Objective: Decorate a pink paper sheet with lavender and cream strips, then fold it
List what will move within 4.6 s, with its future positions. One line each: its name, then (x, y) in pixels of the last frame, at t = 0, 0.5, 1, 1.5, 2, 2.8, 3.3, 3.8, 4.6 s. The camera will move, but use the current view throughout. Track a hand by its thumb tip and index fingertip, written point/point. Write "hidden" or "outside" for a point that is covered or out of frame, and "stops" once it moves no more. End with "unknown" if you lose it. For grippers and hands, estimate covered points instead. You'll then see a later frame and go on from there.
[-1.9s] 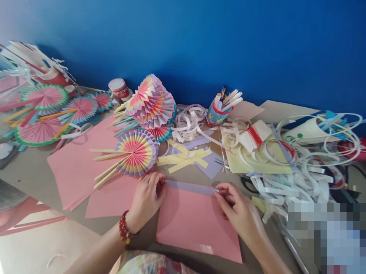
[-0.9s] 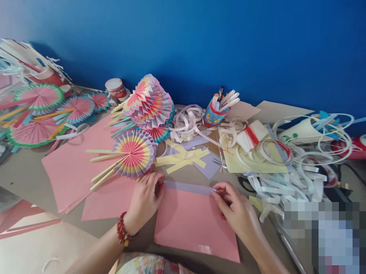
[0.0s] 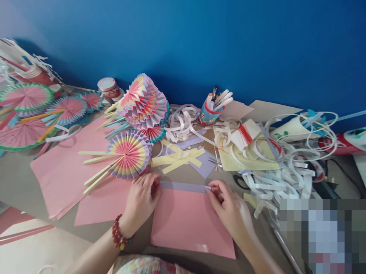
lavender paper strip: hidden hidden hidden hidden hidden hidden hidden (192, 142) (192, 210)
left hand: (157, 185)/(161, 179) (157, 184)/(159, 179) (157, 185)/(159, 179) (156, 185)/(161, 185) (152, 187)/(158, 186) (161, 214)/(174, 201) (165, 235)/(185, 222) (168, 232)/(185, 222) (171, 202)/(169, 195)
right hand: (211, 190)/(211, 189) (211, 191)/(211, 189) (213, 192)/(212, 190) (215, 194)/(209, 193) (216, 196)/(210, 193) (233, 181)/(227, 179) (194, 147)/(190, 145) (206, 138)/(201, 139) (218, 216)/(221, 216)

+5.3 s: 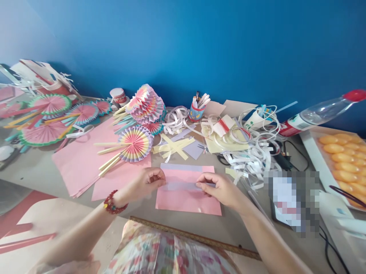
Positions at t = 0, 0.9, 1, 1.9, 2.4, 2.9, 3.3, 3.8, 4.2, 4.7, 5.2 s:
lavender paper strip: (181, 186) (179, 205) (178, 206) (178, 206) (178, 207) (178, 207) (178, 207) (178, 207) (178, 206) (180, 207) (184, 207)
left hand: (167, 181)/(163, 184) (161, 194)/(157, 199) (162, 195)/(157, 200) (160, 197)/(157, 202) (161, 197)/(157, 202) (159, 198)/(157, 202) (160, 197)/(157, 202) (160, 197)/(158, 202) (159, 197)/(158, 200) (157, 197)/(157, 200) (173, 207)/(182, 198)
right hand: (198, 184)/(199, 188) (201, 201)/(206, 206) (200, 202)/(205, 205) (199, 204)/(203, 206) (199, 204)/(203, 206) (199, 204)/(203, 207) (198, 205)/(203, 207) (199, 204)/(203, 207) (200, 205)/(204, 204) (210, 206)/(205, 207) (220, 214)/(202, 196)

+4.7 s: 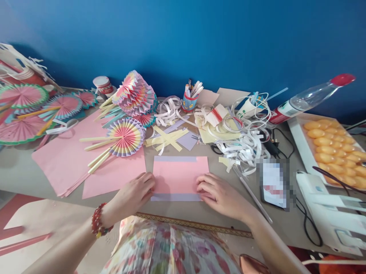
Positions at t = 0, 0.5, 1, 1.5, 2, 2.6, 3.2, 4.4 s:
pink paper sheet: (180, 177) (180, 177) (181, 169) stops
lavender paper strip: (175, 158) (175, 158) (174, 157) (174, 155) (173, 154) (173, 154) (180, 152) (180, 152)
lavender paper strip: (176, 197) (179, 197) (178, 194) (178, 192) (178, 191) (178, 191) (188, 188) hidden
left hand: (151, 189)/(152, 193) (169, 198)/(176, 189) (168, 185)/(172, 185) (172, 201)/(176, 187) (173, 192)/(183, 182) (177, 197)/(185, 181) (187, 188)/(186, 189) (197, 189)/(197, 189)
right hand: (204, 194)/(199, 195) (214, 201)/(196, 185) (219, 179)/(216, 167) (228, 190)/(223, 183) (213, 194)/(204, 189) (214, 194)/(205, 186) (217, 190)/(206, 183) (209, 192)/(204, 192)

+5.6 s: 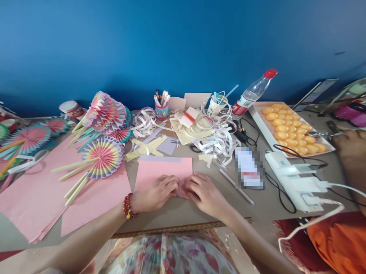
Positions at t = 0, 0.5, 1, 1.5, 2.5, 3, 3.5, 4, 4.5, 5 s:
lavender paper strip: (161, 158) (161, 158) (161, 158) (161, 158) (154, 163) stops
slim white craft knife: (237, 186) (237, 186) (237, 186) (237, 186) (220, 210) (215, 217) (222, 199) (216, 183) (213, 187) (212, 188)
right hand: (189, 191)/(187, 192) (190, 190)/(187, 192) (190, 190)/(187, 194) (194, 189)/(189, 192) (221, 199)/(212, 192) (200, 206)/(195, 195) (201, 191)/(199, 194) (195, 184)/(195, 189) (195, 187)/(195, 193) (195, 188)/(195, 194)

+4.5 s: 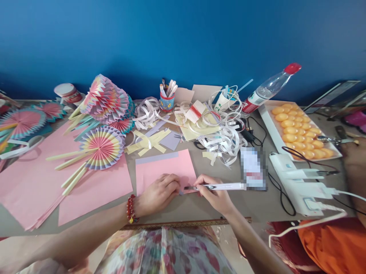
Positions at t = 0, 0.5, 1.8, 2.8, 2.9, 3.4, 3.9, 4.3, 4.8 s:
slim white craft knife: (217, 186) (217, 187) (218, 191) (214, 182) (215, 183) (217, 188) (216, 185) (213, 181) (211, 179)

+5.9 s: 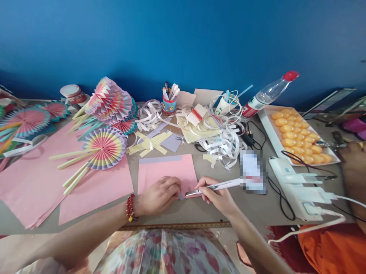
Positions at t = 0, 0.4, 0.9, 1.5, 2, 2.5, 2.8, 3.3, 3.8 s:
slim white craft knife: (216, 187) (216, 187) (214, 184) (214, 183) (239, 191) (222, 192) stops
right hand: (201, 188)/(199, 192) (200, 189)/(199, 193) (200, 188)/(199, 192) (203, 188)/(201, 191) (217, 184)/(212, 184) (230, 185)/(217, 173) (200, 198)/(196, 201) (197, 201)/(195, 202) (206, 197)/(199, 193)

